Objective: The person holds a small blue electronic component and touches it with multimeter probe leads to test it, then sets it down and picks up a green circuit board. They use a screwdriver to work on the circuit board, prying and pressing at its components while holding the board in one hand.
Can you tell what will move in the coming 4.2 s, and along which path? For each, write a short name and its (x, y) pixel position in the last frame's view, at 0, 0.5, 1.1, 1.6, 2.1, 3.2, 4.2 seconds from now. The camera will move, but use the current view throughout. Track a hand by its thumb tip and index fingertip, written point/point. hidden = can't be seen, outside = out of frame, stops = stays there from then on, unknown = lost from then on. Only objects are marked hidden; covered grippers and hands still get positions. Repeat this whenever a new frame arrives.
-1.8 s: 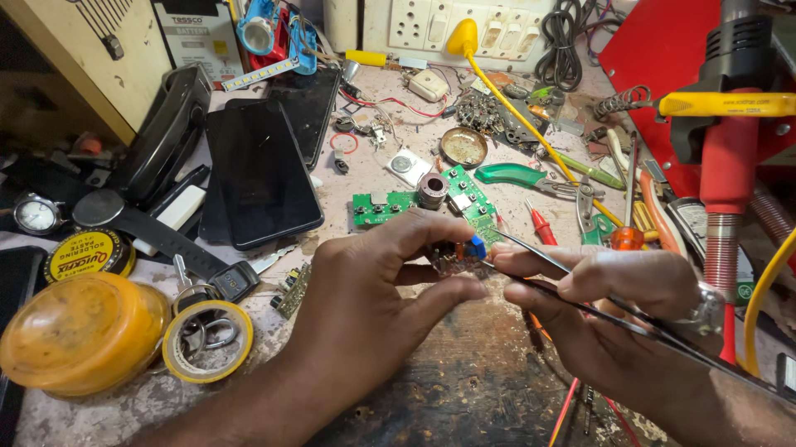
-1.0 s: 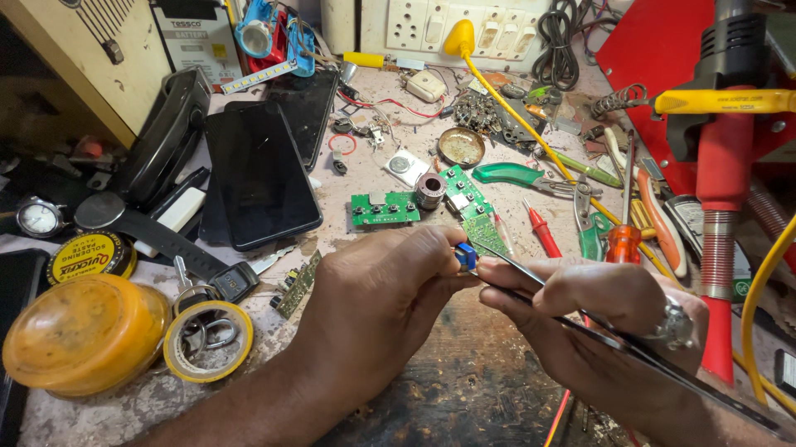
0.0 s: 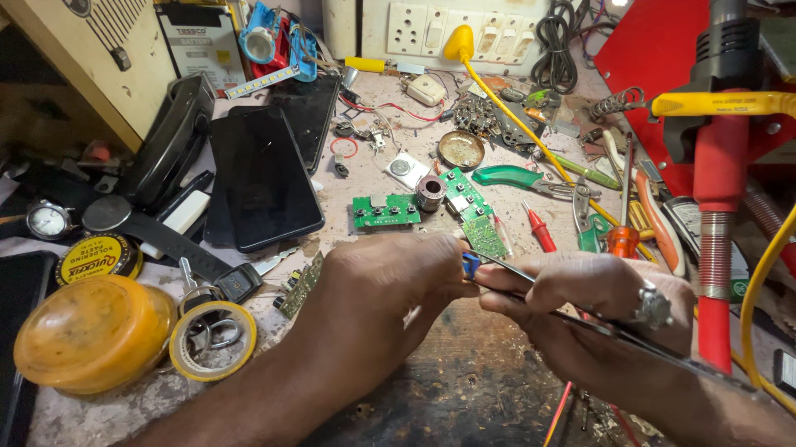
black metal tweezers: (609, 330) (603, 350) (603, 341) (590, 346) (581, 354) (600, 348) (601, 354)
left hand: (456, 289)/(453, 272) (474, 276)/(456, 259) (467, 278)/(451, 253) (461, 273)/(448, 270) (464, 268)/(451, 259) (464, 276)/(456, 243) (469, 279)/(459, 253)
right hand: (559, 297)/(508, 267) (555, 309)/(499, 262) (526, 290)/(531, 251) (473, 287)/(515, 293) (476, 297)/(524, 297) (492, 335)/(525, 309) (497, 310)/(548, 314)

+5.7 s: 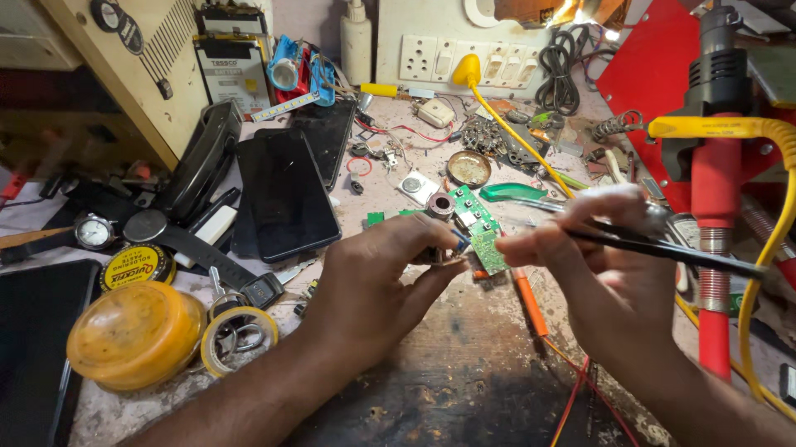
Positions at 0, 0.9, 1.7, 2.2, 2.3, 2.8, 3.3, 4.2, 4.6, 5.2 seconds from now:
small blue electronic component: (460, 243) (487, 257) (461, 301) (464, 278) (464, 276) (477, 283) (480, 286) (478, 269) (485, 273) (478, 284)
black metal tweezers: (641, 245) (561, 244) (623, 233) (536, 251) (532, 220) stops
left hand: (461, 271)/(452, 241) (428, 278)/(438, 224) (468, 308)/(459, 290) (463, 297)/(465, 257) (459, 295)/(466, 249) (470, 299)/(468, 233) (484, 307)/(471, 262) (471, 287)/(478, 258) (472, 283)/(481, 264) (478, 304)/(472, 281)
right hand: (536, 238)/(561, 218) (514, 246)/(520, 238) (570, 204)/(554, 196) (572, 237)/(526, 212) (549, 238)/(533, 220) (505, 303)/(494, 276) (501, 299)/(488, 280) (522, 285)/(515, 271) (507, 297)/(499, 274) (502, 293)/(496, 278)

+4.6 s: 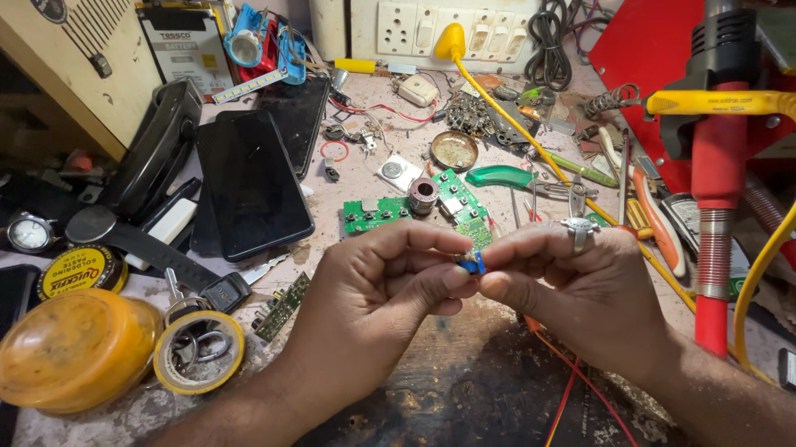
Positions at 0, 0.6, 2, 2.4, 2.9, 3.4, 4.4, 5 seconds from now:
small blue electronic component: (474, 263) (466, 275) (422, 292) stops
black metal tweezers: (524, 206) (524, 206) (524, 206) (524, 206) (516, 228) (511, 239) stops
red test probe: (552, 257) (552, 257) (552, 257) (552, 257) (558, 248) (576, 238) (455, 403) hidden
orange test probe with LED: (531, 322) (531, 322) (531, 322) (531, 322) (531, 322) (531, 322) (527, 277) (540, 235)
left hand: (459, 275)/(469, 254) (466, 297)/(460, 272) (429, 313)/(435, 258) (437, 271)/(443, 215) (418, 240)/(425, 202) (394, 224)/(413, 195) (461, 321)/(495, 266) (498, 321)/(492, 281)
right hand: (497, 287)/(488, 263) (492, 283)/(485, 268) (560, 231)/(574, 222) (605, 216)/(593, 209) (544, 255)/(553, 229) (558, 241)/(557, 229) (560, 306)/(508, 333) (527, 291)/(537, 167)

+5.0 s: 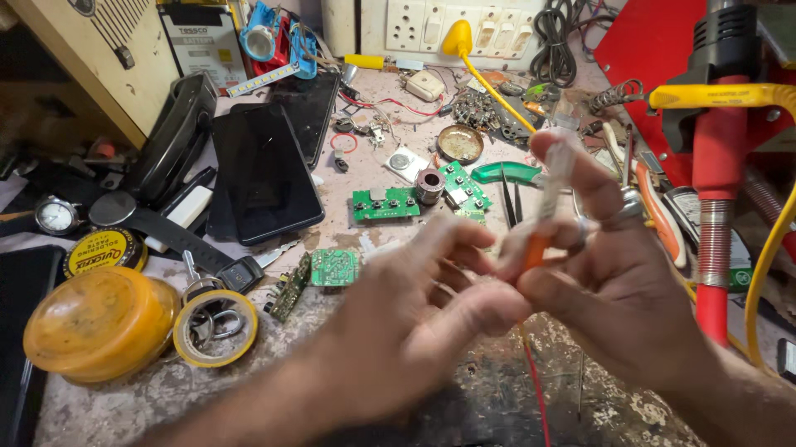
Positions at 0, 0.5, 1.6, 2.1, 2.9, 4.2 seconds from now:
red test probe: hidden hidden (204, 239) (109, 43) (398, 220) (358, 278)
orange test probe with LED: (542, 223) hidden hidden hidden (505, 198) (594, 307)
left hand: (501, 306)/(496, 270) (475, 295)/(477, 284) (168, 4)/outside outside/(76, 4) (381, 170)/(415, 123) (419, 271)/(405, 275)
right hand: (530, 278)/(541, 159) (598, 235)/(595, 206) (762, 197)/(767, 147) (731, 204)/(723, 154) (460, 232)/(452, 214) (503, 313)/(498, 293)

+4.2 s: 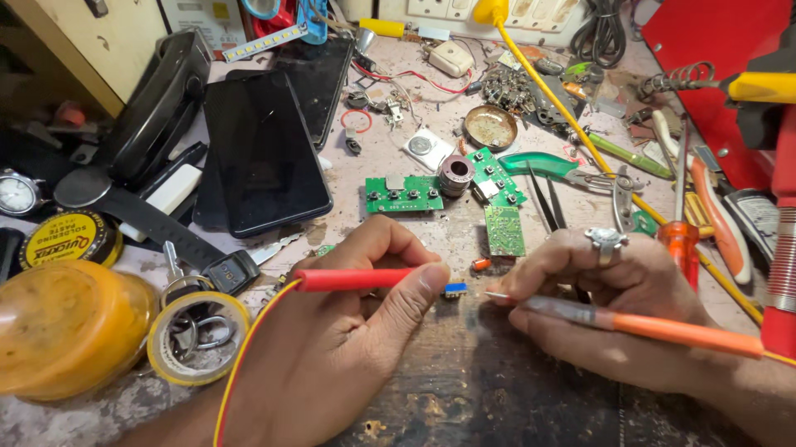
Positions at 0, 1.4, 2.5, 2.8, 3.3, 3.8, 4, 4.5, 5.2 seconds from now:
small blue electronic component: (455, 291) (455, 291) (465, 286) (468, 293) (465, 295) (462, 285) (461, 285) (465, 286) (469, 273)
red test probe: (367, 278) (380, 271) (402, 285) (409, 298) (407, 307) (413, 306) (414, 313) (411, 328) (404, 321)
orange test probe with LED: (634, 324) (606, 324) (607, 318) (610, 314) (607, 311) (607, 316) (606, 303) (601, 307) (592, 303)
left hand: (437, 273)/(418, 276) (446, 274)/(429, 272) (459, 291)/(438, 279) (463, 302)/(445, 285) (461, 307)/(446, 285) (464, 304)/(449, 281) (464, 310)/(446, 284) (463, 322)/(446, 291) (455, 307)/(449, 279)
right hand: (523, 319)/(519, 298) (502, 320)/(506, 295) (508, 307)/(510, 284) (512, 307)/(509, 287) (507, 305)/(503, 292) (507, 314)/(509, 290) (510, 300)/(508, 280) (501, 303)/(504, 287) (500, 288)/(500, 274)

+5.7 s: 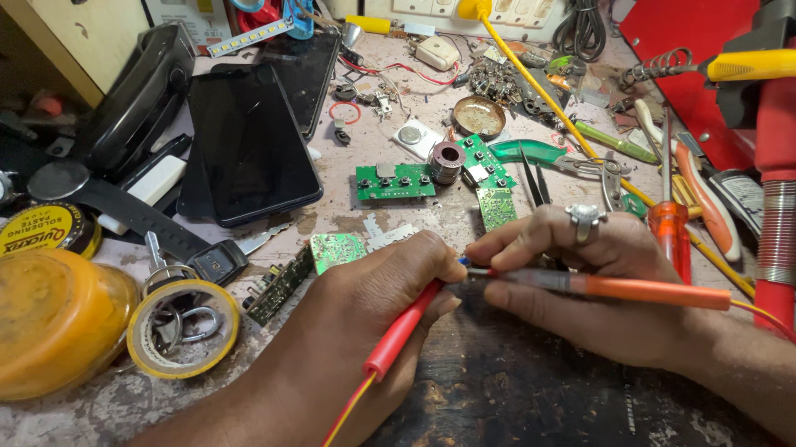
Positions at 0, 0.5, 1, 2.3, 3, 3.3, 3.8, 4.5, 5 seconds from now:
red test probe: (404, 328) (406, 332) (406, 333) (382, 278) (376, 256) (378, 247) (384, 244) (384, 240) (380, 234)
orange test probe with LED: (603, 287) (586, 281) (596, 273) (586, 286) (587, 281) (584, 280) (586, 277) (588, 277) (572, 265)
left hand: (449, 306)/(446, 281) (450, 305)/(446, 283) (449, 307)/(448, 282) (441, 297)/(430, 276) (443, 280)/(424, 259) (444, 271)/(422, 260) (451, 269)/(423, 261) (446, 264)/(421, 255) (439, 254)/(421, 244)
right hand: (499, 297)/(501, 272) (491, 303)/(486, 267) (497, 293)/(495, 264) (490, 290)/(491, 268) (488, 289)/(495, 267) (488, 288)/(494, 266) (492, 289)/(493, 265) (487, 293)/(489, 261) (480, 272)/(477, 254)

